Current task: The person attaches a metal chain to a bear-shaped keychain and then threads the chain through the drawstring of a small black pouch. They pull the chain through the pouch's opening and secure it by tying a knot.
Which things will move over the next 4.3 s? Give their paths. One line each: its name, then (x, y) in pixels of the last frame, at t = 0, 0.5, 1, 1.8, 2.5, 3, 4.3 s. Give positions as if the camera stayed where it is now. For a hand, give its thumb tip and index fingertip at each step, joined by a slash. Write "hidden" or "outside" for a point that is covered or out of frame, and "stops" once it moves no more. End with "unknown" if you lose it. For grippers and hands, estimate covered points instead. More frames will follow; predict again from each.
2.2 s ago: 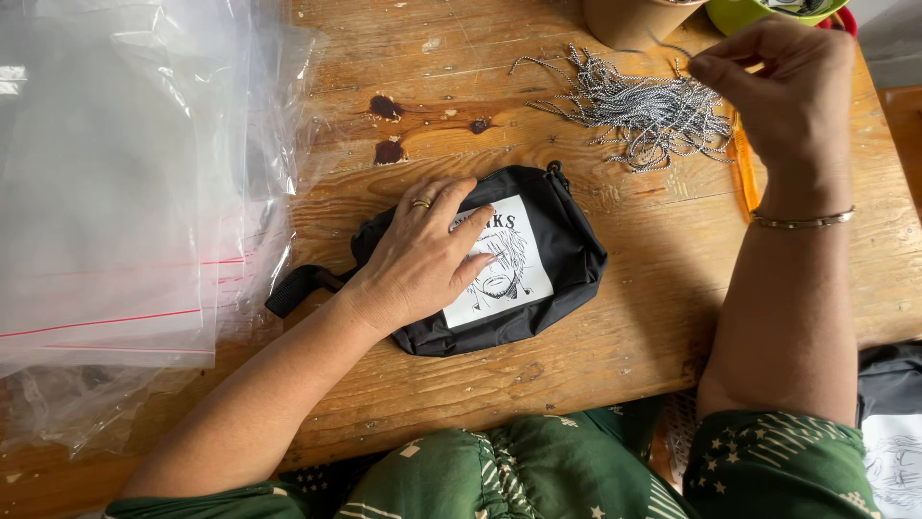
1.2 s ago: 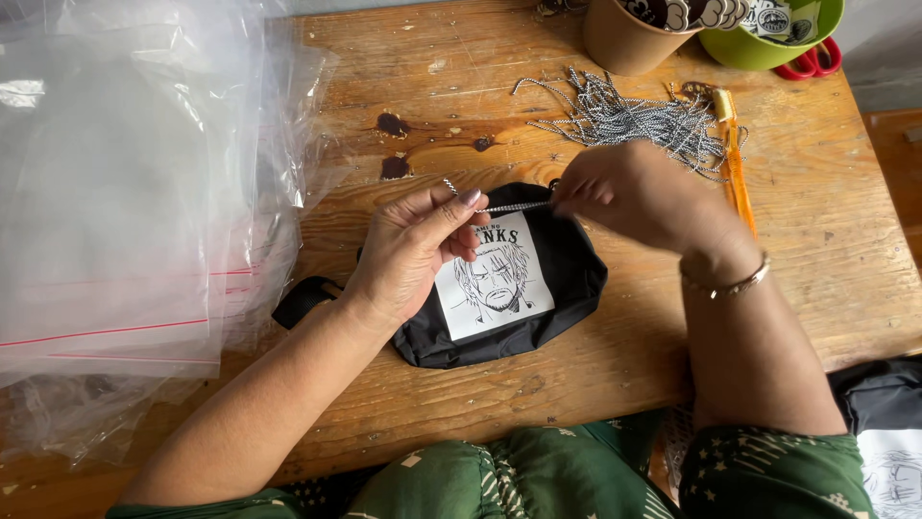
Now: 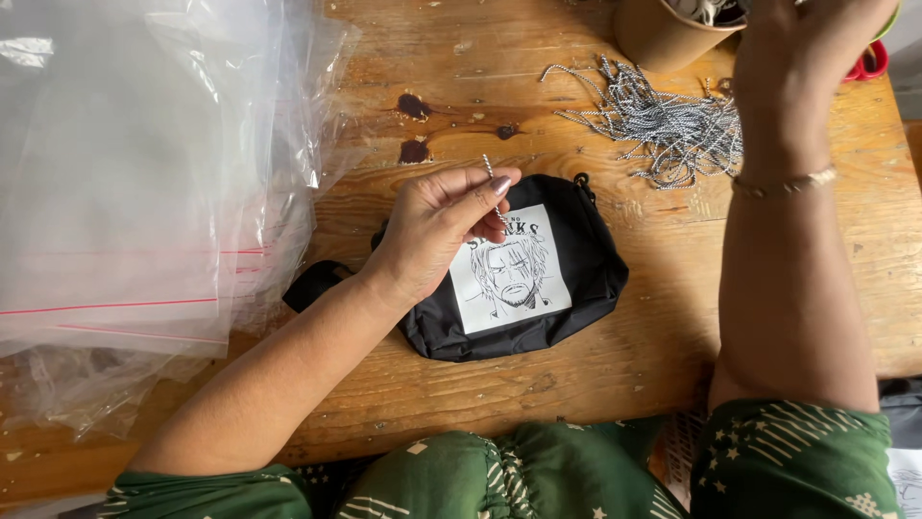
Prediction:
black-and-white chain-like cord: (494, 190) (488, 224) (475, 216) (475, 198) (536, 196) (525, 186) (515, 192)
brown-and-white skull-shaped tag: hidden (547, 191) (520, 171) (503, 146) (519, 198) (519, 215) (502, 210)
left hand: (507, 181)/(515, 177) (502, 194)/(508, 182) (489, 179)/(485, 202) (474, 160)/(474, 169) (504, 196)/(490, 205) (504, 201)/(506, 204) (503, 208)/(510, 197)
right hand: (717, 4)/(724, 15) (568, 165)/(562, 168) (544, 182)/(562, 186) (484, 226)/(482, 213) (547, 194)/(548, 191) (537, 191)/(543, 188) (521, 190)/(525, 189)

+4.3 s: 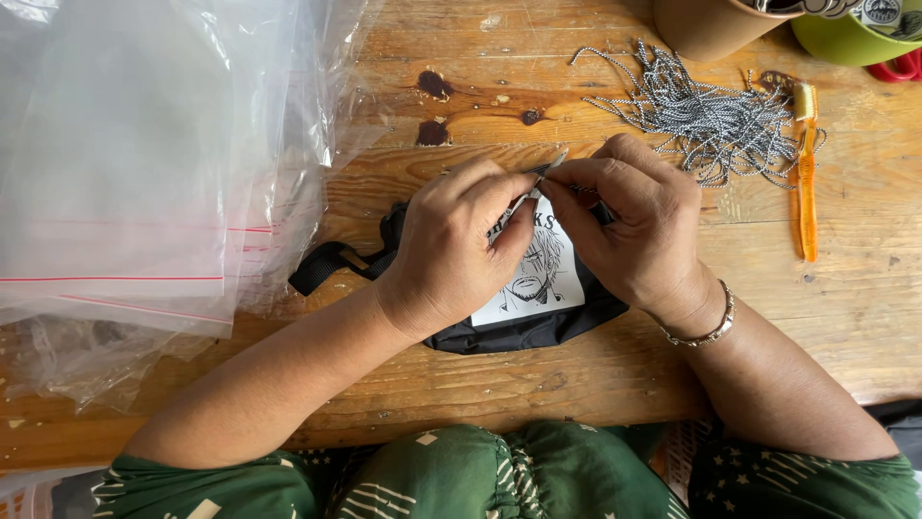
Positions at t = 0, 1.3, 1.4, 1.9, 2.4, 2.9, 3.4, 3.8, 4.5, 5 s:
black-and-white chain-like cord: (539, 180) (517, 203) (518, 202) (514, 193) (517, 198) (526, 184) (524, 178) (521, 184) (514, 183) (541, 186)
brown-and-white skull-shaped tag: (524, 199) (530, 234) (529, 233) (519, 228) (522, 221) (522, 210) (526, 221) (512, 225) (519, 235) (544, 235)
left hand: (526, 197)/(534, 185) (511, 202)/(526, 181) (512, 202)/(527, 181) (510, 194)/(514, 159) (515, 194)/(519, 170) (521, 190)/(525, 178) (524, 184)/(526, 184) (521, 184)/(521, 198) (491, 158)/(504, 176) (540, 194)/(529, 178)
right hand: (545, 179)/(550, 177) (527, 201)/(529, 196) (528, 201)/(529, 196) (524, 196)/(529, 189) (520, 196)/(531, 196) (534, 188)/(539, 185) (530, 187)/(534, 172) (526, 192)/(528, 188) (539, 205)/(541, 195) (566, 230)/(548, 224)

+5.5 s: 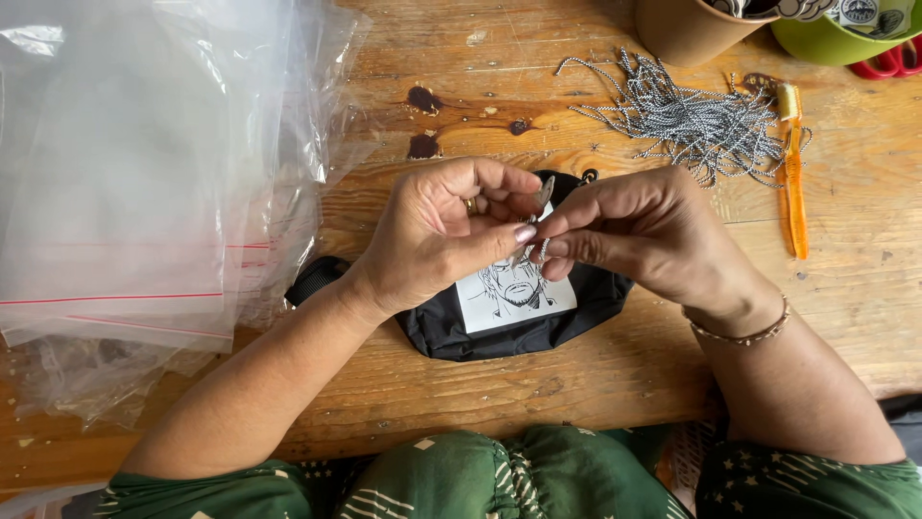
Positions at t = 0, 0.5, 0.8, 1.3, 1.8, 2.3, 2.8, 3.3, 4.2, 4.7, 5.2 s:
black pouch with white portrait patch: (511, 274) (511, 274) (511, 274) (512, 268) (496, 275) (467, 291) (466, 297) (475, 292) (480, 296) (486, 299) (489, 302)
black-and-white chain-like cord: (537, 238) (535, 196) (543, 210) (590, 209) (560, 183) (545, 216) (534, 212) (528, 212) (521, 219) stops
brown-and-white skull-shaped tag: (542, 219) (529, 235) (518, 262) (640, 251) (625, 205) (603, 135) (552, 162) (581, 163) (577, 162) (572, 166) (565, 172)
left hand: (526, 237)/(534, 189) (531, 219)/(536, 209) (530, 202)/(538, 177) (518, 237)/(484, 194) (484, 217)/(474, 181) (495, 185)/(498, 169) (499, 189)/(482, 194) (492, 196)/(496, 175) (487, 186)/(495, 179) (483, 196)/(485, 191) (482, 196)/(484, 188)
right hand: (553, 252)/(542, 240) (545, 223)/(538, 215) (547, 254)/(580, 262) (603, 227)/(601, 227) (563, 199)/(565, 197) (554, 205)/(539, 206) (545, 203)/(537, 198) (557, 201)/(544, 193) (554, 220)/(535, 198) (543, 221)/(530, 204) (532, 219)/(526, 207)

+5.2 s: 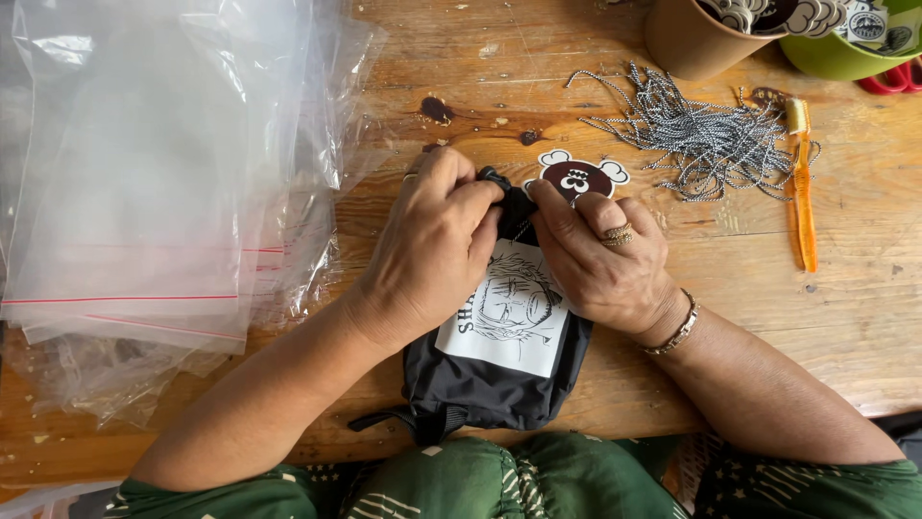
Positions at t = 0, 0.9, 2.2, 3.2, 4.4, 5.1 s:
black-and-white chain-like cord: (524, 229) (538, 224) (540, 224) (548, 226) (535, 227) (533, 226)
brown-and-white skull-shaped tag: (575, 183) (595, 171) (602, 173) (593, 173) (585, 176) (580, 173)
left hand: (493, 206)/(495, 198) (504, 208)/(491, 219) (498, 194)/(486, 172) (504, 202)/(508, 179) (505, 200)/(502, 195) (517, 220)/(504, 211)
right hand: (542, 229)/(536, 217) (563, 220)/(555, 202) (571, 230)/(556, 206) (571, 215)/(560, 207) (561, 219)/(550, 207) (558, 216)/(548, 203)

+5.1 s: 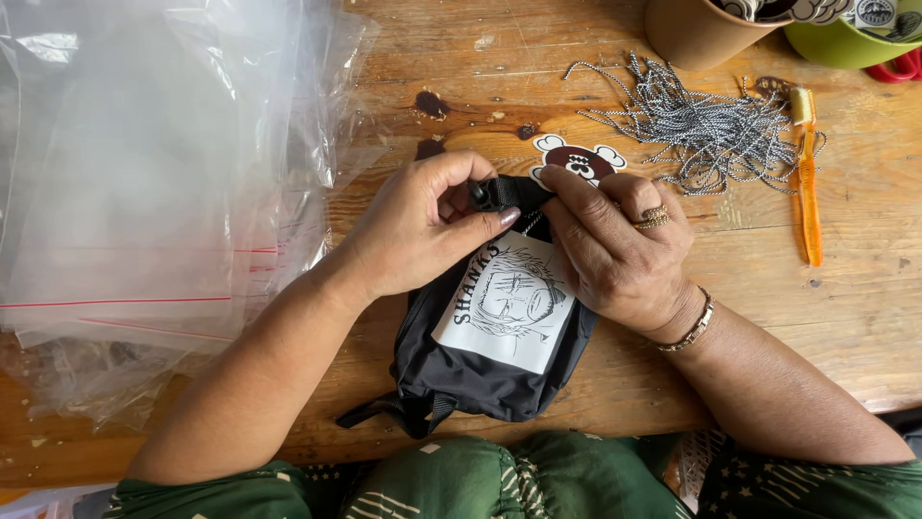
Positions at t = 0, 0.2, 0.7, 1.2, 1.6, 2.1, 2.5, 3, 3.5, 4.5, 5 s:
black pouch with white portrait patch: (498, 304) (498, 299) (502, 303) (499, 312) (517, 308) (527, 318) (525, 314) (529, 320) (519, 314) (515, 327) (510, 330)
black-and-white chain-like cord: (530, 223) (531, 220) (550, 220) (518, 262) (524, 217) (548, 205) (533, 206) (545, 183) (532, 207) (564, 172) (527, 210)
brown-and-white skull-shaped tag: (578, 169) (579, 165) (570, 176) (583, 191) (592, 170) (635, 165) (620, 157) (592, 152) (578, 253) (593, 243) (599, 182)
left hand: (514, 217)/(500, 208) (511, 201)/(504, 195) (497, 207)/(495, 203) (493, 207)/(488, 210) (507, 226)/(511, 204) (513, 226)/(510, 208) (517, 217)/(524, 165) (523, 223)/(516, 235) stops
right hand: (556, 213)/(545, 199) (552, 210)/(545, 197) (560, 209)/(549, 205) (528, 259)/(527, 245) (544, 221)/(539, 208) (561, 215)/(566, 203) (542, 215)/(551, 212) (551, 197)/(556, 201) (544, 213)/(551, 213) (565, 180)/(575, 183) (549, 211)/(546, 199)

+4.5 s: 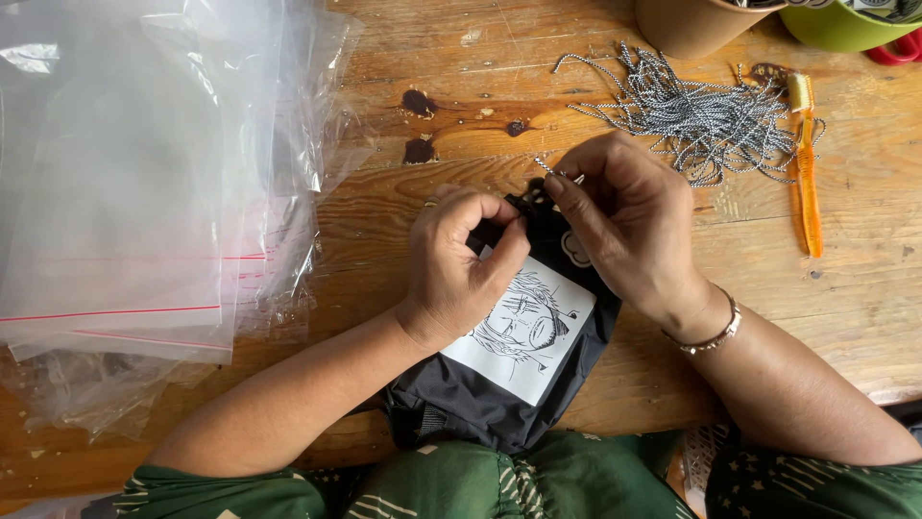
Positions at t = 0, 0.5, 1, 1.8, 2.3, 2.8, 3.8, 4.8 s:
black pouch with white portrait patch: (506, 329) (500, 332) (497, 332) (495, 330) (499, 333) (498, 338) (522, 313) (512, 334)
black-and-white chain-like cord: (552, 170) (514, 210) (519, 219) (532, 210) (537, 215) (538, 222) (553, 194) (543, 221)
brown-and-white skull-shaped tag: (583, 242) (586, 180) (581, 251) (568, 193) (570, 199) (578, 199) hidden (592, 188)
left hand: (518, 219)/(509, 232) (512, 220)/(502, 233) (504, 223)/(495, 236) (513, 214)/(504, 229) (516, 211)/(513, 218) (527, 215)/(527, 216) (541, 196)/(536, 205) (538, 219)/(540, 222)
right hand: (553, 178)/(563, 181) (536, 210)/(533, 199) (528, 221)/(530, 217) (550, 221)/(551, 219) (545, 225)/(547, 227) (552, 228)/(558, 240) (566, 206)/(563, 196) (559, 237)/(556, 221)

